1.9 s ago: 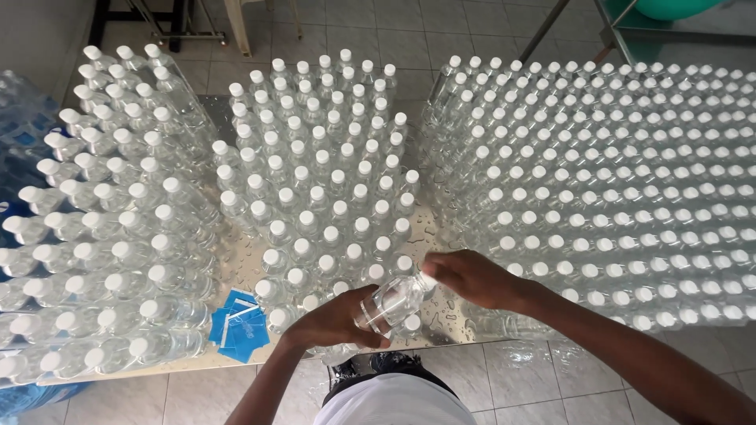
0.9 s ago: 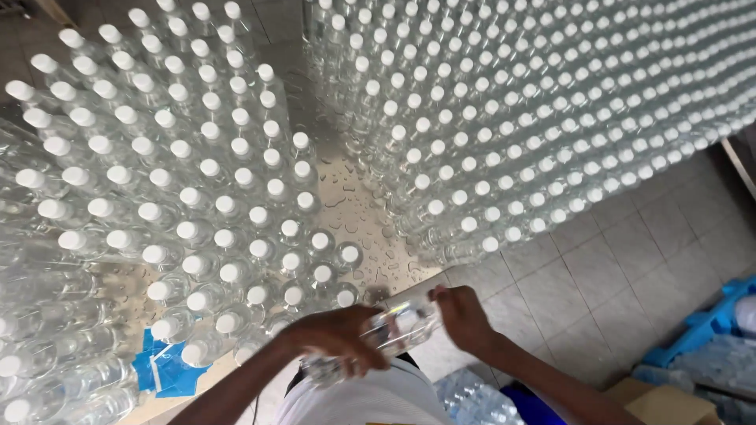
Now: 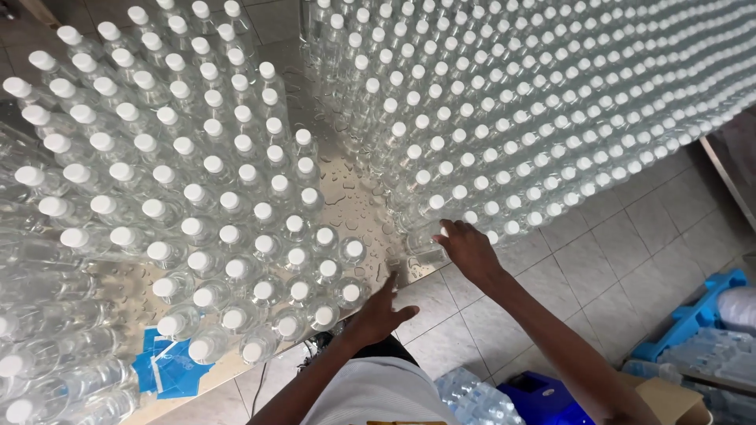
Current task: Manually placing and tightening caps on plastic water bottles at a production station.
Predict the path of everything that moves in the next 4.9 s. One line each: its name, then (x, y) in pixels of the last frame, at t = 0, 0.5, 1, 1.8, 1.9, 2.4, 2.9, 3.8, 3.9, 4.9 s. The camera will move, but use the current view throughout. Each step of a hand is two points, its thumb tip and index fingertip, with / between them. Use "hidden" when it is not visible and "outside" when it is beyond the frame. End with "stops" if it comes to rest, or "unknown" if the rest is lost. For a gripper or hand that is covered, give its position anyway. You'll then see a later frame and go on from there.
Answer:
clear water bottle with white cap: (351, 255) (351, 255) (361, 262) (250, 278) (256, 276) (284, 294) (327, 292) (409, 320) (429, 328) (444, 255)
left hand: (421, 312)/(396, 270) (403, 329)/(401, 292) (366, 311)/(318, 250) (274, 281)/(264, 270) (278, 281)/(258, 271) (304, 331)/(286, 284) (333, 342)/(323, 291) (410, 359)/(409, 315) (421, 361)/(418, 313) (416, 349)/(413, 318)
right hand: (437, 240)/(440, 225) (391, 245)/(386, 222) (359, 268)/(360, 248) (290, 207)/(287, 206) (285, 208)/(279, 203) (318, 242)/(303, 226) (368, 262)/(356, 240) (456, 266)/(475, 297) (477, 308)/(479, 307) (458, 254)/(466, 240)

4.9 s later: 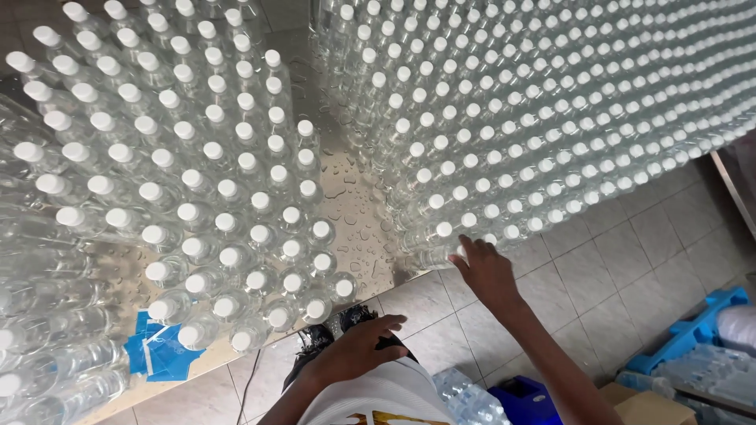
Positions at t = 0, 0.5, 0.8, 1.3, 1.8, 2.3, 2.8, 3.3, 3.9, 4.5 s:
clear water bottle with white cap: (275, 72) (275, 72) (275, 72) (279, 77) (301, 179) (243, 266) (245, 260) (282, 262) (309, 258) (324, 270)
left hand: (404, 350)/(404, 318) (59, 350)/(69, 340) (182, 334)/(139, 309) (267, 288)/(234, 269) (335, 207)/(260, 151) (244, 255)/(234, 239) (253, 252)/(241, 234) (299, 295)/(283, 241) (315, 298)/(298, 236) (317, 314)/(321, 259)
right hand: (453, 256)/(463, 242) (470, 266)/(471, 254) (342, 169)/(333, 155) (272, 62)/(271, 50) (294, 145)/(283, 129) (285, 157)/(275, 148) (284, 180)/(278, 174) (301, 219)/(291, 205) (340, 238)/(324, 211) (355, 244)/(356, 226)

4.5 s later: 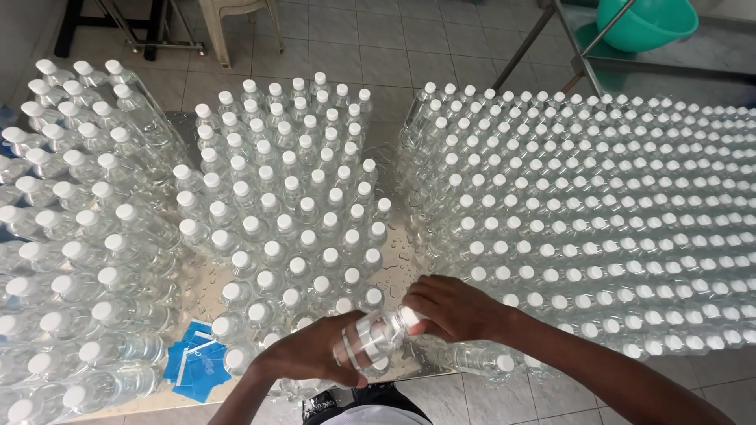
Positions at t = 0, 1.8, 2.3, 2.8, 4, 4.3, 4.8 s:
clear water bottle with white cap: (371, 341) (398, 110) (397, 121) (401, 113) stops
clear water bottle with white cap: (364, 109) (364, 109) (364, 109) (366, 114) (262, 331) (263, 320) (269, 314)
left hand: (364, 384)/(376, 332) (305, 284)/(261, 242) unknown
right hand: (413, 328)/(416, 310) (398, 88)/(407, 85) (403, 92)/(407, 87) (365, 103)/(366, 91) (370, 274)/(360, 267) (371, 293)/(365, 291) (361, 311)/(358, 311)

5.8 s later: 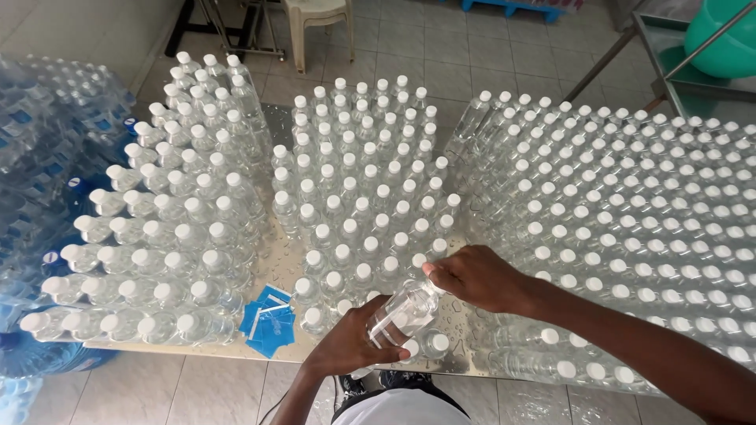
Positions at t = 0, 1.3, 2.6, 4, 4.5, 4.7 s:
clear water bottle with white cap: (402, 315) (464, 289) (474, 136) stops
clear water bottle with white cap: (428, 123) (428, 123) (428, 123) (366, 286) (368, 274) (370, 273)
left hand: (410, 356)/(407, 303) (433, 297)/(462, 257) (367, 291)/(341, 257) (372, 272)/(380, 271) (375, 270)/(378, 266) (377, 274)/(378, 264)
right hand: (429, 269)/(461, 287) (492, 265)/(492, 266) (477, 121)/(484, 105) (447, 220)/(438, 215) (452, 242)/(447, 239) (438, 247)/(435, 239)

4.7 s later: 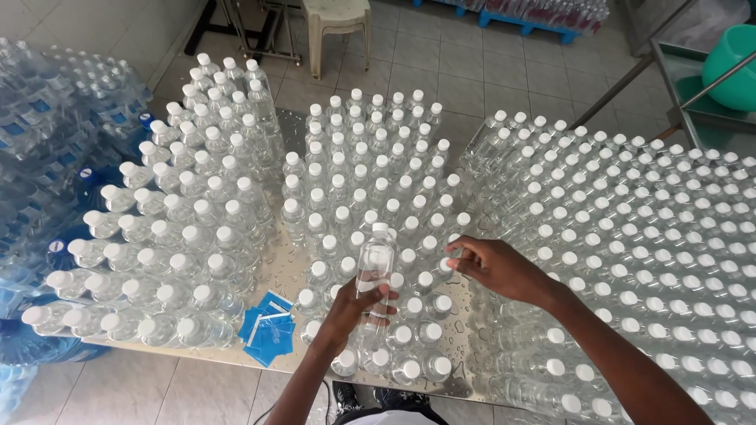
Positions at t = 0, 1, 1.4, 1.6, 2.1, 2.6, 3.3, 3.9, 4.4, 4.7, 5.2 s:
clear water bottle with white cap: (374, 283) (417, 326) (418, 331) (409, 343) (434, 353) (520, 252) (487, 176) (492, 171) stops
clear water bottle with white cap: (450, 191) (450, 191) (450, 191) (450, 191) (450, 191) (450, 191) hidden hidden hidden (448, 198) (468, 223)
left hand: (386, 288)/(386, 277) (418, 370)/(411, 308) (420, 374)/(421, 336) (421, 383)/(428, 350) (449, 377)/(453, 354) (517, 271)/(516, 218) (507, 113)/(489, 114) (505, 111)/(487, 118) (508, 92)/(484, 93) (485, 108)/(466, 93) (438, 290)/(413, 235)
right hand: (449, 265)/(446, 256) (457, 286)/(498, 339) (457, 300)/(486, 321) (465, 302)/(479, 337) (496, 301)/(517, 331) (576, 233)/(563, 221) (500, 162)/(504, 156) (498, 168)/(508, 147) (497, 157)/(514, 135) (453, 185)/(449, 171) (479, 200)/(484, 192)

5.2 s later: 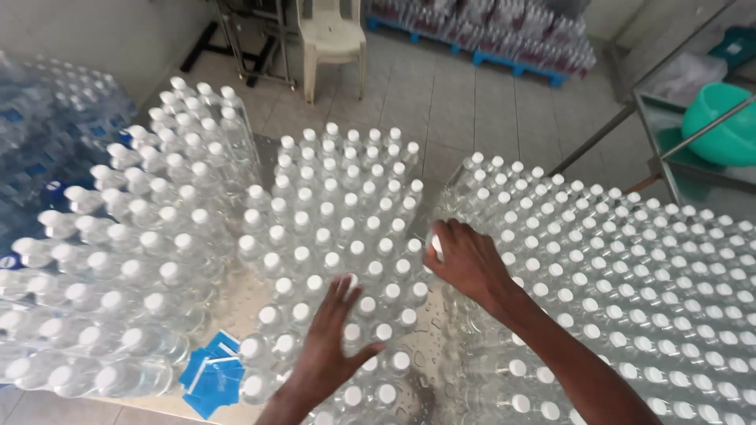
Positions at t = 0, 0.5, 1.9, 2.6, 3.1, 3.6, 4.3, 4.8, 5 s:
clear water bottle with white cap: (425, 272) (313, 357) (303, 389) (322, 423) outside (398, 392) (478, 236) (469, 236) (466, 236)
left hand: (382, 347)/(359, 285) (326, 375)/(329, 345) outside/(324, 363) outside outside (350, 408)/(403, 363) (404, 296)/(396, 234) (295, 395)/(272, 345) (310, 396)/(292, 348)
right hand: (434, 249)/(440, 242) (344, 302)/(344, 274) (355, 368)/(344, 336) (377, 416)/(378, 383) outside/(390, 407) (437, 384)/(449, 413) (483, 220)/(494, 214) (473, 221)/(485, 219) (467, 217)/(476, 202)

